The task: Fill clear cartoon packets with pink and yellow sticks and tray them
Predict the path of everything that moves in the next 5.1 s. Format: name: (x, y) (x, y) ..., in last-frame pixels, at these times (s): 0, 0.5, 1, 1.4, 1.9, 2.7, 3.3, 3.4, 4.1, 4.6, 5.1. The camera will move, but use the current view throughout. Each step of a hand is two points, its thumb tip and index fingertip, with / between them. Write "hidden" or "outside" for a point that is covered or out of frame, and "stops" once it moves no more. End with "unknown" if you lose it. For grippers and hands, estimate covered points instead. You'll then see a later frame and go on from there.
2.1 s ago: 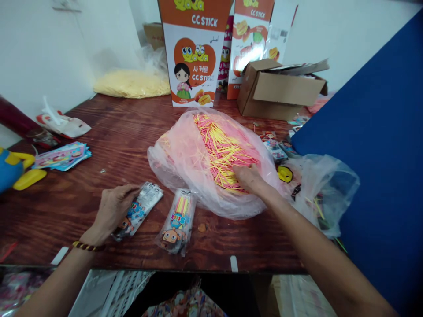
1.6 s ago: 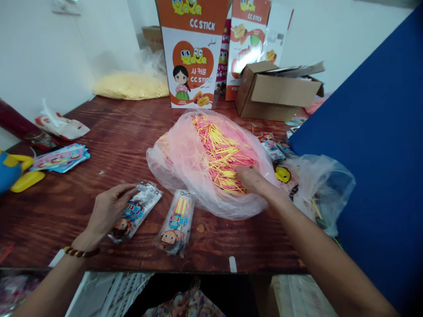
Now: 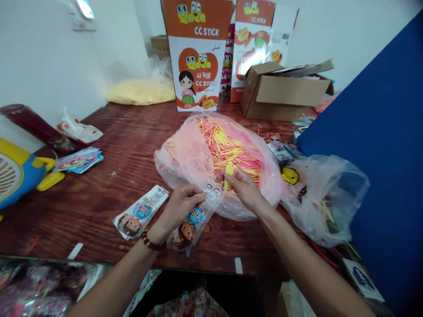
clear cartoon packet: (195, 217) (194, 218) (200, 214) (201, 209) (204, 203) (194, 197) (181, 191) (185, 194) (190, 200) (184, 205) (183, 210)
bunch of mostly yellow sticks: (229, 176) (215, 182) (231, 168) (218, 181) (211, 184) (200, 187) (185, 180) (190, 185) (194, 191) (189, 195) (186, 194)
left hand: (207, 195)/(202, 203) (207, 198)/(200, 209) (206, 198)/(203, 208) (207, 192)/(208, 199) (206, 191)/(209, 191) (189, 186)/(197, 187) (178, 178)/(184, 182) (177, 177)/(183, 181) (185, 187)/(192, 188) (182, 192)/(187, 187) (188, 201)/(189, 200)
right hand: (223, 175)/(222, 175) (213, 188)/(216, 192) (227, 164)/(224, 162) (212, 179)/(206, 176) (214, 169)/(200, 171) (199, 170)/(186, 164) (231, 150)/(221, 157) (218, 162)/(215, 166) (193, 188)/(198, 195) (194, 185)/(200, 192) (186, 194)/(191, 194)

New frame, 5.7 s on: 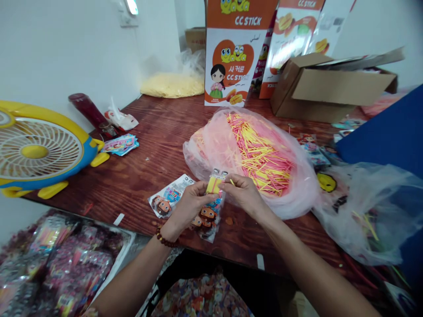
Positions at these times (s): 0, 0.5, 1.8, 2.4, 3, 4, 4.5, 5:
clear cartoon packet: (211, 200) (210, 205) (211, 209) (210, 205) stops
clear cartoon packet: (171, 195) (171, 195) (171, 195) (171, 195) (174, 193) (169, 191) (179, 191) (210, 207)
bunch of mostly yellow sticks: (214, 186) (215, 192) stops
left hand: (220, 196)/(219, 190) (219, 201)/(219, 197) (211, 202)/(208, 187) (179, 183)/(175, 181) (176, 179)/(176, 179) (172, 174)/(169, 174) (185, 175)/(176, 173) (218, 186)/(211, 187)
right hand: (219, 185)/(224, 189) (229, 174)/(239, 185) (254, 167)/(258, 171) (273, 168)/(280, 175) (273, 175)/(275, 180) (274, 165)/(269, 165) (272, 165)/(273, 168) (270, 157)/(275, 163)

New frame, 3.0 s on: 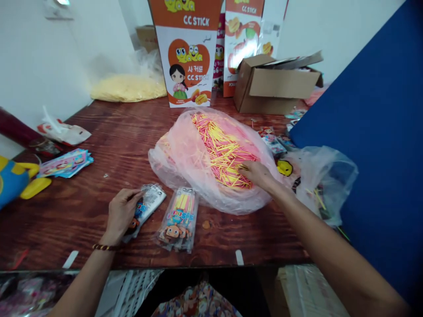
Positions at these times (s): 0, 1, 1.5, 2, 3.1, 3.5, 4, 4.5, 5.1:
clear cartoon packet: (141, 210) (132, 210) (134, 212) (172, 223) (214, 213) (220, 211) (220, 209) (222, 205) (229, 195)
bunch of mostly pink sticks: hidden hidden hidden hidden (228, 175) (262, 161) (245, 170) (241, 170) (234, 183)
left hand: (141, 193)/(143, 193) (134, 189)/(131, 190) (141, 191)/(134, 189) (181, 196)/(177, 196) (223, 191)/(215, 200) (224, 191)/(218, 205) (225, 190)/(222, 203) (228, 186)/(228, 195) (232, 178)/(233, 182)
right hand: (240, 170)/(243, 174) (240, 160)/(237, 160) (239, 160)/(240, 163) (234, 153)/(239, 158) (225, 182)/(232, 185) (260, 152)/(256, 150) (243, 163)/(239, 161) (238, 165)/(233, 163) (242, 163)/(233, 159)

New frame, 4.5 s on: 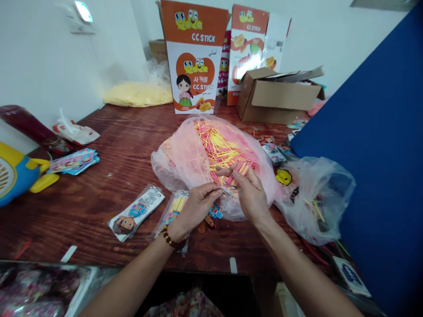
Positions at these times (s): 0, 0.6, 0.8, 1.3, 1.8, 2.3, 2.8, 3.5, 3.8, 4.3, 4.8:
clear cartoon packet: (216, 208) (223, 199) (221, 197) (214, 199) (213, 195) (213, 196) (210, 196) (205, 205) (187, 217) (177, 221) (177, 221)
clear cartoon packet: (136, 212) (136, 212) (136, 212) (136, 212) (136, 212) (136, 212) (136, 212) (136, 212) (136, 212) (136, 212) (145, 207)
bunch of mostly pink sticks: (237, 176) (231, 188) (226, 188) (218, 185) (216, 185) (217, 188) (212, 185) (208, 192) (191, 203) (181, 207) (181, 207)
left hand: (224, 191)/(224, 200) (229, 183)/(230, 188) (226, 182)/(229, 184) (219, 179)/(220, 179) (222, 193)/(220, 194) (222, 191)/(218, 196) (217, 190)/(218, 189) (214, 197)/(216, 195) (193, 207)/(194, 203) (145, 195)/(143, 189) (146, 193)/(145, 193)
right hand: (234, 171)/(229, 169) (238, 169)/(230, 165) (237, 172)/(236, 172) (228, 175)/(226, 177) (224, 169)/(224, 178) (223, 177)/(225, 180) (233, 147)/(239, 156) (215, 183)/(220, 184) (200, 194)/(207, 201) (195, 197)/(196, 198) (250, 172)/(246, 172)

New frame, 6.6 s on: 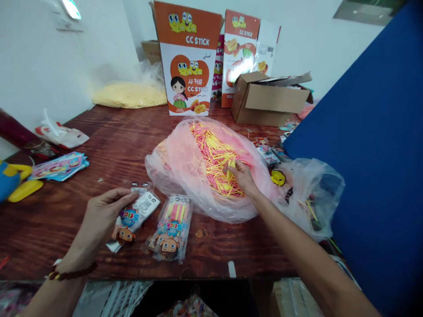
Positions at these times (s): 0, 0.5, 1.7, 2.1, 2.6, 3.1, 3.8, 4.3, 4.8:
clear cartoon packet: (130, 217) (141, 218) (205, 216) (210, 215) (212, 211) (212, 205) (208, 194) (174, 226) (170, 228)
bunch of mostly yellow sticks: hidden (229, 171) (221, 181) (256, 166) (238, 172) (218, 193) (211, 184) (179, 205) (176, 213)
left hand: (140, 195)/(134, 193) (151, 195)/(145, 195) (217, 195)/(210, 201) (218, 196)/(212, 207) (220, 192)/(218, 200) (222, 186)/(221, 189) (207, 181)/(208, 179) (182, 214)/(182, 212) (153, 210)/(153, 202)

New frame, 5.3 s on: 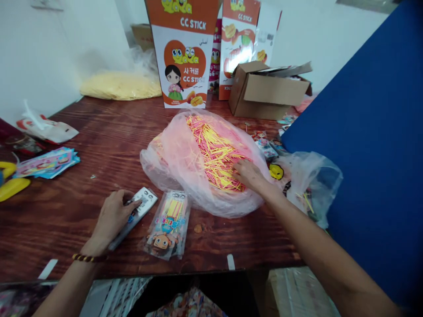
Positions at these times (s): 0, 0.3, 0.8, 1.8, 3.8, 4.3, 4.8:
clear cartoon packet: (134, 216) (131, 217) (126, 217) (137, 210) hidden hidden (220, 218)
left hand: (139, 199)/(134, 198) (139, 197)/(132, 198) (130, 194)/(127, 193) (139, 189)/(131, 185) unknown
right hand: (234, 172)/(234, 172) (234, 169)/(233, 170) (241, 177)/(239, 176) (237, 166)/(237, 173) unknown

